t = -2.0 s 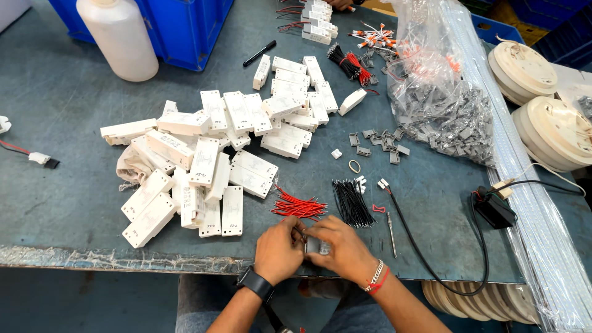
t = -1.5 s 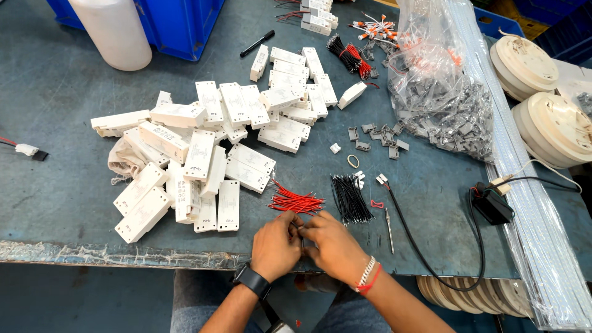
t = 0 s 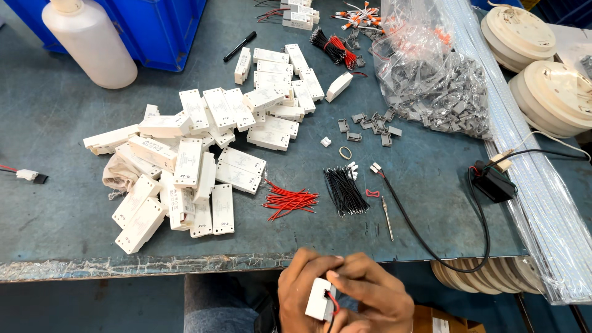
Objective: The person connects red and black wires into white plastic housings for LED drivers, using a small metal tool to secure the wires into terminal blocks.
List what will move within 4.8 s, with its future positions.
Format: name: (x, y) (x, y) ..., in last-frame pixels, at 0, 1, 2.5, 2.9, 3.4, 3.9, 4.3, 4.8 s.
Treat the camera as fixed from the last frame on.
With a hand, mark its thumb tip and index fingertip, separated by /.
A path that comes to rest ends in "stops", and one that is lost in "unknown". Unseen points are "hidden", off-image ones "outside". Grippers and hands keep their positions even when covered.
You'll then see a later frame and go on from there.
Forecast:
white LED driver housing: (321, 300) (326, 302) (346, 86) stops
white LED driver housing: (243, 163) (243, 163) (243, 163) (249, 157) (273, 158) (334, 240) (354, 252) (332, 235)
left hand: (352, 305)/(335, 254) (370, 306)/(332, 254) (287, 226)/(277, 210) (285, 226)/(277, 211) (284, 223)/(273, 206) (295, 218)/(290, 206) (293, 216)/(292, 209) (282, 209)/(284, 200)
right hand: (336, 320)/(336, 279) (352, 305)/(330, 278) (243, 179)/(255, 155) (250, 170)/(256, 149) (286, 161)/(286, 153) (341, 238)/(337, 232) (366, 256)/(368, 261) (340, 242)/(341, 244)

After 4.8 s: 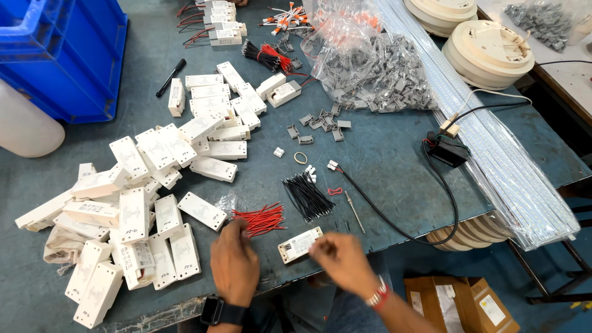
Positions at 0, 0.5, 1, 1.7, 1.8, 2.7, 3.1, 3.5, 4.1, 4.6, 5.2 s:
thin metal tool: (355, 213) (355, 213) (353, 210) (302, 228) (295, 234) (294, 236) (291, 238) stops
red wire: hidden (273, 248) (274, 258) (274, 264) (278, 264) (281, 266) (283, 266) (287, 265) (275, 254) (280, 253) hidden
black wire: hidden (299, 223) (281, 250) (272, 255) (272, 254) (273, 256) hidden hidden hidden hidden hidden
left hand: (244, 232)/(244, 223) (268, 242)/(277, 240) (273, 255)/(275, 249) (276, 257)/(272, 254) (276, 257)/(272, 255) (278, 259)/(273, 257) (280, 258)/(275, 257) (281, 259)/(277, 253) (268, 252)/(266, 254) (274, 253)/(270, 256) (280, 252)/(275, 254)
right hand: (310, 249)/(313, 250) (304, 234)/(308, 238) (348, 214)/(359, 209) (305, 232)/(306, 204) (297, 238)/(293, 212) (297, 241)/(291, 217) (293, 245)/(283, 224) (292, 246)/(282, 226) (291, 242)/(283, 218) (291, 243)/(282, 221) (291, 245)/(280, 226)

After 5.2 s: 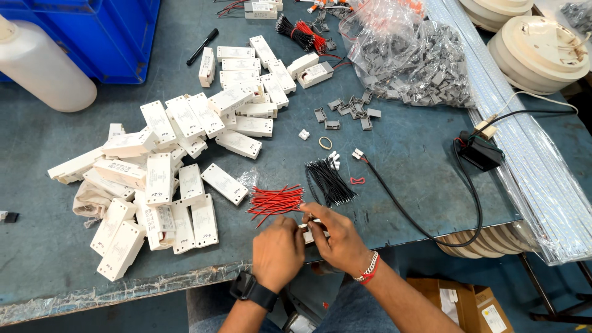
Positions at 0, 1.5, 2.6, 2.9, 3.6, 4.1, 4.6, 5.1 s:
thin metal tool: (309, 217) (322, 211) (369, 189) stops
gray plastic terminal cap: hidden hidden (348, 117) (353, 162) hidden hidden hidden hidden
gray plastic terminal cap: hidden hidden hidden hidden hidden (363, 124) (364, 117) (386, 137)
left hand: (299, 230)/(293, 232) (303, 230)/(297, 231) (288, 234)/(287, 229) (284, 238)/(284, 236) (289, 235)/(288, 234) (288, 236)/(287, 235) (286, 232)/(284, 229) (286, 231)/(285, 230)
right hand: (311, 225)/(304, 204) (323, 217)/(325, 190) (336, 122)/(340, 120) (362, 160)/(349, 150) (327, 298)/(325, 293) (373, 199)/(373, 193) (358, 124)/(361, 113) (379, 139)/(376, 132)

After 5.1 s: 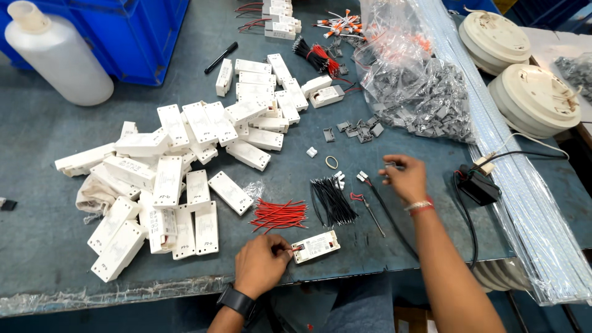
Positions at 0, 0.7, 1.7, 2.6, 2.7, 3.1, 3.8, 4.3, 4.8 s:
white LED driver housing: (315, 247) (311, 249) (303, 254) (305, 255) (311, 259) (331, 325) (333, 328) (316, 268) (333, 104)
red wire: (293, 250) (295, 250) (286, 252) (294, 258) (295, 258) (355, 299) (358, 286) hidden hidden
black wire: hidden hidden hidden hidden (282, 251) (323, 307) (329, 300) hidden hidden
gray plastic terminal cap: (392, 166) (318, 244) (296, 255) (304, 260) (318, 264) outside outside (306, 253) (346, 101)
left hand: (289, 251)/(288, 250) (290, 253)/(289, 250) (288, 255)/(287, 251) (292, 263)/(286, 250) (298, 276)/(270, 242) (358, 332)/(333, 272) (357, 316)/(342, 295) (259, 231)/(264, 223) (267, 239)/(264, 228)
right hand: (385, 167)/(382, 160) (314, 258)/(308, 236) (296, 275)/(291, 245) (297, 270)/(295, 243) (302, 276)/(297, 248) outside/(308, 311) (353, 326)/(323, 293) (326, 272)/(311, 262) (316, 127)/(313, 128)

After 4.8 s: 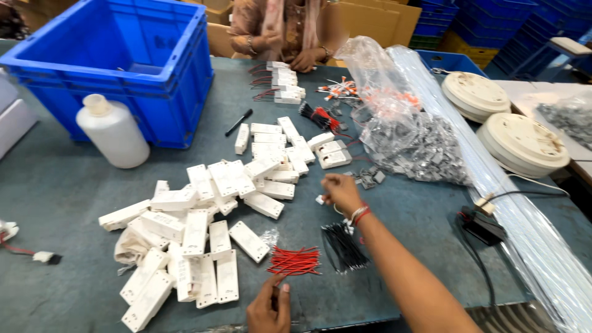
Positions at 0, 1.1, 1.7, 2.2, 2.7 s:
white LED driver housing: (249, 240) (340, 301) (334, 302) stops
red wire: hidden hidden (300, 273) (301, 271) (291, 290)
black wire: hidden hidden hidden (355, 259) (294, 303)
left hand: (284, 287)/(281, 276) (307, 296)/(303, 276) (289, 277)/(287, 271) (285, 272)/(286, 266) (289, 288)/(294, 288)
right hand: (323, 179)/(321, 180) (354, 278)/(357, 306) (358, 249)/(362, 246) (356, 261)/(360, 260) (312, 316)/(313, 312)

